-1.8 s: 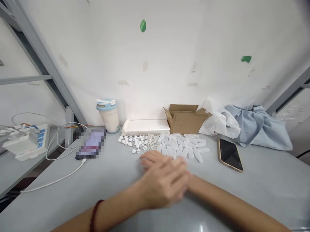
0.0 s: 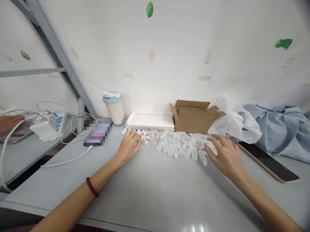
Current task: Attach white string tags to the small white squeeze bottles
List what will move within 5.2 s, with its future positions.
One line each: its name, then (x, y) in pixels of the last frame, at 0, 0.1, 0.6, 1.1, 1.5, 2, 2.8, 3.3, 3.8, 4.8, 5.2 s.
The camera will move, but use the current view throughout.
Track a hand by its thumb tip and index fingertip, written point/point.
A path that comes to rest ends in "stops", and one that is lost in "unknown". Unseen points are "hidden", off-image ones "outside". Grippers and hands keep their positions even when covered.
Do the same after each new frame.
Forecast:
small white squeeze bottle: hidden hidden hidden hidden hidden (164, 155) (156, 154) (156, 155) (156, 156) (115, 166) (110, 168)
white string tag: hidden hidden hidden hidden (148, 134) (148, 136) (154, 139) (157, 139) (159, 139) hidden hidden
left hand: (140, 138)/(143, 138) (142, 140)/(145, 139) (152, 142)/(151, 144) (147, 139)/(148, 140) (149, 136)/(148, 135) (149, 137)/(149, 137) (154, 144)/(157, 142) (154, 144)/(158, 143) (156, 153)/(161, 143) (118, 166)/(125, 153) (134, 149)/(138, 145)
right hand: (207, 144)/(206, 140) (203, 145)/(202, 142) (167, 141)/(165, 139) (158, 148)/(158, 147) (157, 152)/(159, 148) (167, 141)/(168, 135) (159, 150)/(157, 138) (160, 147)/(160, 142) (158, 147)/(158, 143) (169, 146)/(166, 144) (168, 147)/(167, 144)

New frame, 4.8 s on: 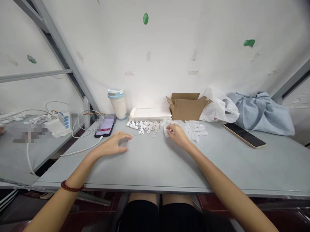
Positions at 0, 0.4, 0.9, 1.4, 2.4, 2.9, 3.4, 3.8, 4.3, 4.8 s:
small white squeeze bottle: hidden hidden hidden (161, 131) (161, 128) (161, 129) (161, 131) (140, 141) (133, 143) (132, 143)
white string tag: hidden hidden hidden (152, 125) (158, 124) (159, 122) (161, 123) hidden hidden hidden
left hand: (128, 149)/(132, 139) (141, 134)/(143, 131) (152, 137)/(154, 140) (152, 126)/(152, 127) (156, 128)/(161, 125) (156, 129)/(162, 126) (160, 134)/(164, 126) (139, 147)/(143, 136) (131, 148)/(135, 139) (143, 132)/(146, 130)
right hand: (168, 131)/(166, 130) (168, 133)/(167, 131) (166, 134)/(166, 132) (161, 132)/(160, 130) (161, 131)/(160, 123) (161, 131)/(160, 125) (161, 131)/(159, 127) (162, 130)/(161, 128) (164, 130)/(162, 128) (167, 129)/(164, 127)

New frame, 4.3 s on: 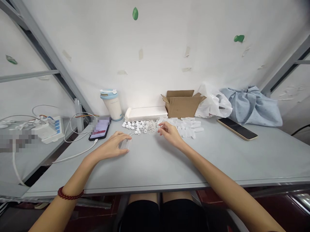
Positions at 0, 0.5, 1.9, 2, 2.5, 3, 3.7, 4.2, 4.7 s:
small white squeeze bottle: hidden hidden hidden hidden (157, 127) (158, 126) (159, 127) (160, 128) (146, 135)
white string tag: hidden hidden (146, 119) (146, 119) (154, 122) (156, 122) (157, 121) (158, 121) hidden
left hand: (128, 149)/(132, 140) (140, 131)/(143, 129) (146, 118)/(145, 118) (147, 119)/(146, 120) (152, 125)/(155, 125) (153, 126)/(158, 125) (155, 128)/(160, 125) (157, 129)/(160, 123) (145, 140)/(149, 129)
right hand: (160, 129)/(159, 127) (164, 127)/(161, 126) (167, 124)/(160, 121) (165, 123)/(160, 121) (157, 129)/(154, 123) (158, 129)/(155, 124) (158, 125)/(157, 122) (159, 125)/(158, 123) (157, 129)/(154, 129)

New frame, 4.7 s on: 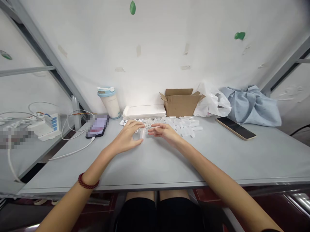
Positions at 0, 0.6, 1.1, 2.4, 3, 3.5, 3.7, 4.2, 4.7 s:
small white squeeze bottle: (142, 133) (130, 142) (130, 141) (128, 145) stops
left hand: (142, 138)/(146, 127) (129, 147)/(134, 138) (131, 145)/(135, 137) (143, 124)/(142, 123) (145, 124)/(145, 124) (146, 125)/(146, 126) (147, 124)/(148, 126) (149, 126)/(152, 127) (147, 126)/(148, 123)
right hand: (154, 128)/(151, 127) (158, 128)/(157, 126) (160, 127)/(158, 125) (165, 126)/(162, 124) (154, 127)/(157, 125) (151, 131)/(151, 128) (151, 130)/(152, 127) (149, 132)/(149, 122) (150, 129)/(150, 124)

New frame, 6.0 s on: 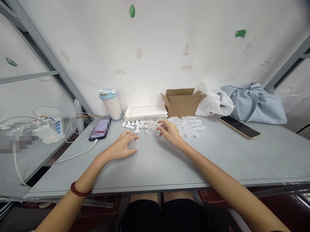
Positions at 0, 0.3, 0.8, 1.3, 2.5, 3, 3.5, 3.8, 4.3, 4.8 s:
left hand: (137, 149)/(141, 140) (137, 149)/(140, 140) (151, 131)/(154, 130) (150, 128)/(151, 129) (150, 120)/(149, 120) (148, 118)/(149, 118) (152, 123)/(154, 122) (154, 124)/(156, 123) stops
right hand: (159, 127)/(157, 124) (160, 126)/(158, 124) (167, 126)/(161, 122) (164, 127)/(160, 125) (165, 129)/(159, 127) (162, 124)/(158, 121) (157, 127)/(154, 124) (158, 127)/(155, 122) (157, 126)/(156, 123) (155, 129)/(154, 123)

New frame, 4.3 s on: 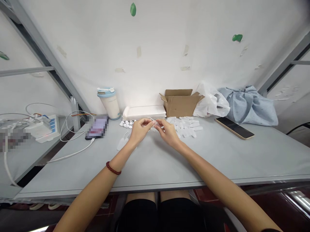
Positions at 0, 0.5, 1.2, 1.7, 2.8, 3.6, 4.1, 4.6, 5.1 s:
small white squeeze bottle: (155, 124) (155, 125) (156, 130) (141, 142) (140, 145) stops
small white squeeze bottle: hidden hidden hidden hidden (162, 133) (158, 127) stops
left hand: (155, 122)/(154, 124) (154, 123)/(155, 125) (156, 135)/(159, 127) (143, 148)/(143, 139) (153, 122)/(153, 123) (156, 126)/(153, 130) (156, 124)/(152, 128) (154, 125)/(154, 126) (157, 125)/(158, 126)
right hand: (155, 126)/(154, 122) (153, 128)/(152, 123) (152, 129)/(154, 128) (158, 130)/(157, 130) (162, 137)/(163, 132) (157, 128)/(156, 126) (156, 129)/(153, 123) stops

